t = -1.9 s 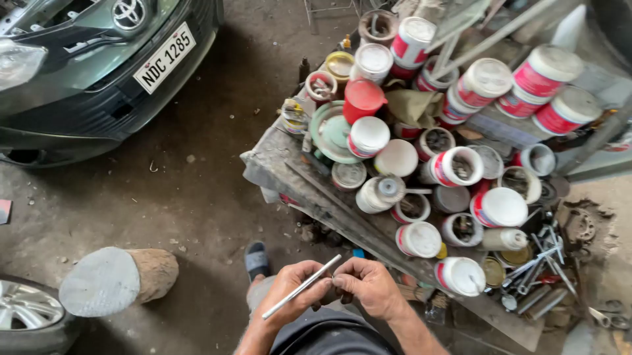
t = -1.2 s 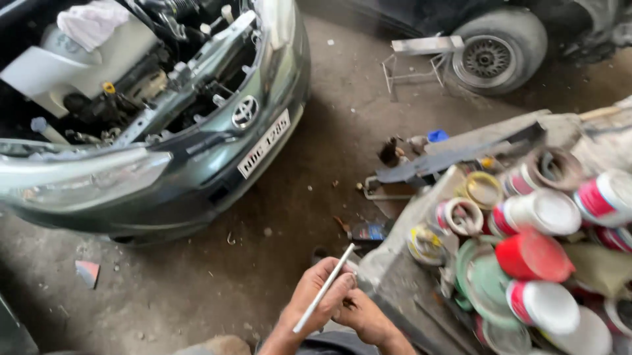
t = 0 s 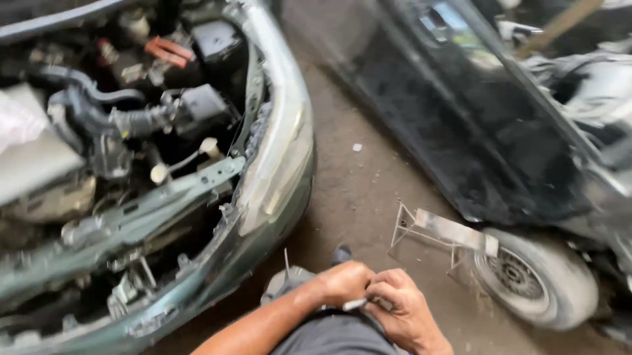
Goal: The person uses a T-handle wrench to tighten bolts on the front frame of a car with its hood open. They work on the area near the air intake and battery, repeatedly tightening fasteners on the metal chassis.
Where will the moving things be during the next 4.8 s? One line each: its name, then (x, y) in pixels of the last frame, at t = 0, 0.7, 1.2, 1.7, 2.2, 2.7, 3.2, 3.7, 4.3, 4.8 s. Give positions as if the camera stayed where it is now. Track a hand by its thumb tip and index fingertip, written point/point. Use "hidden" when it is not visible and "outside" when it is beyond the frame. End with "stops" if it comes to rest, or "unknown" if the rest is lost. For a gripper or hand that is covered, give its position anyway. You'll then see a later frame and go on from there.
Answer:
metal T-handle wrench: (357, 304) (332, 128) (270, 144) (272, 143) (279, 148) (276, 160) (269, 166) (264, 166) (269, 178) (277, 168)
left hand: (371, 305)/(373, 295) (279, 213)/(287, 214) (242, 207)/(251, 209) (242, 198)/(252, 197) (246, 197)/(255, 198) (247, 187)/(254, 190) (261, 189)/(264, 185) (259, 187)/(263, 183) (265, 190)/(270, 186) (267, 188)/(270, 189)
right hand: (366, 307)/(368, 294) (353, 94)/(356, 96) (285, 113)/(287, 113) (262, 108)/(265, 108) (269, 133)/(269, 125) (272, 143)/(270, 145) (258, 148)/(255, 149) (256, 150)/(251, 153) (260, 168)/(258, 168) (262, 156)/(261, 159)

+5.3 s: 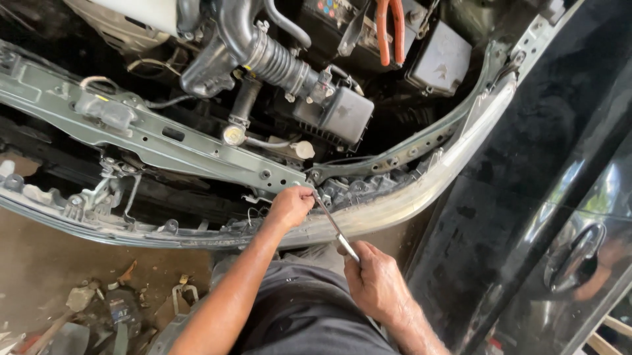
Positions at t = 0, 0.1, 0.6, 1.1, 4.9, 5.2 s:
metal T-handle wrench: (335, 227) (335, 227) (338, 226) (342, 224) hidden (315, 220)
left hand: (312, 198)/(315, 197) (312, 197)/(313, 195) (314, 198)/(317, 198) (314, 198)/(315, 205) (306, 184)/(299, 166) (311, 186)/(306, 161)
right hand: (351, 260)/(343, 247) (351, 259)/(344, 250) (350, 258)/(345, 249) (352, 251)/(352, 225) unknown

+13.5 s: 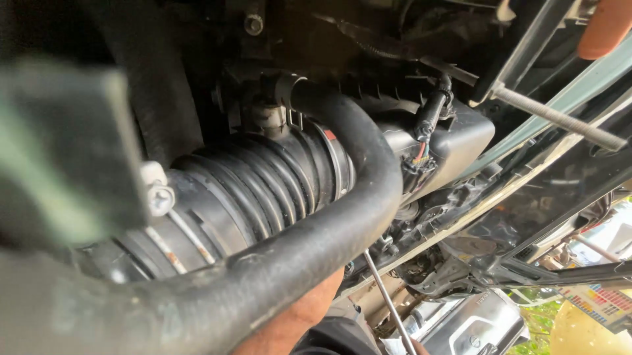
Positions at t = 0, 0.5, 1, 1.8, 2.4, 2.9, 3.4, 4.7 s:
metal T-handle wrench: hidden hidden (349, 326) outside outside outside outside outside
left hand: (315, 325)/(310, 306) (321, 282)/(306, 252) (317, 295)/(304, 251) (301, 288)/(287, 241) (279, 277)/(274, 240) (287, 281)/(282, 236) (271, 255)/(259, 232) (304, 286)/(289, 248)

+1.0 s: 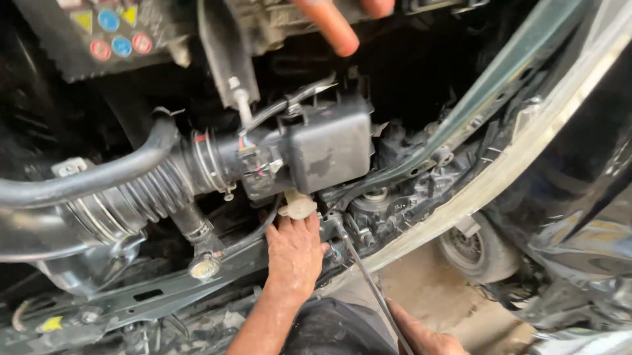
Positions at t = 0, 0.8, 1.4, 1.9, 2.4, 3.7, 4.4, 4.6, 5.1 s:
metal T-handle wrench: (375, 291) (382, 335) (412, 341) outside outside outside (449, 334) (328, 295) outside
left hand: (327, 250)/(309, 205) (321, 246)/(298, 198) (303, 235)/(290, 199) (309, 239)/(294, 194) (295, 215)/(280, 193) (316, 240)/(293, 201) (284, 224)/(275, 201) (270, 222)/(259, 198) (252, 192)/(226, 176)
right hand: (398, 339)/(389, 299) outside/(384, 342) outside/(379, 354) outside outside outside outside (293, 294)/(295, 286) outside/(383, 326)

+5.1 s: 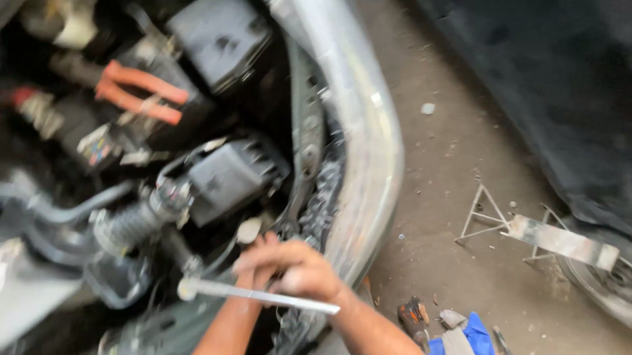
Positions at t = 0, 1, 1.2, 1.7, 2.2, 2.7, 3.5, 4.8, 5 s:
metal T-handle wrench: (261, 296) (255, 309) (257, 307) (254, 313) (288, 312) (274, 294) (277, 284) (270, 291) (286, 275)
left hand: (268, 243)/(245, 235) (294, 264)/(270, 234) (294, 264)/(271, 235) (295, 267)/(267, 237) (291, 258)/(266, 231) (289, 259)/(265, 233) (302, 249)/(273, 232) (289, 257)/(271, 231) (294, 255)/(269, 230)
right hand: (277, 292)/(242, 267) (231, 308)/(220, 282) (236, 306)/(227, 292) outside/(233, 323) (256, 310)/(249, 280) (290, 293)/(250, 260) (294, 267)/(256, 243) (263, 323)/(243, 294) (259, 293)/(248, 273)

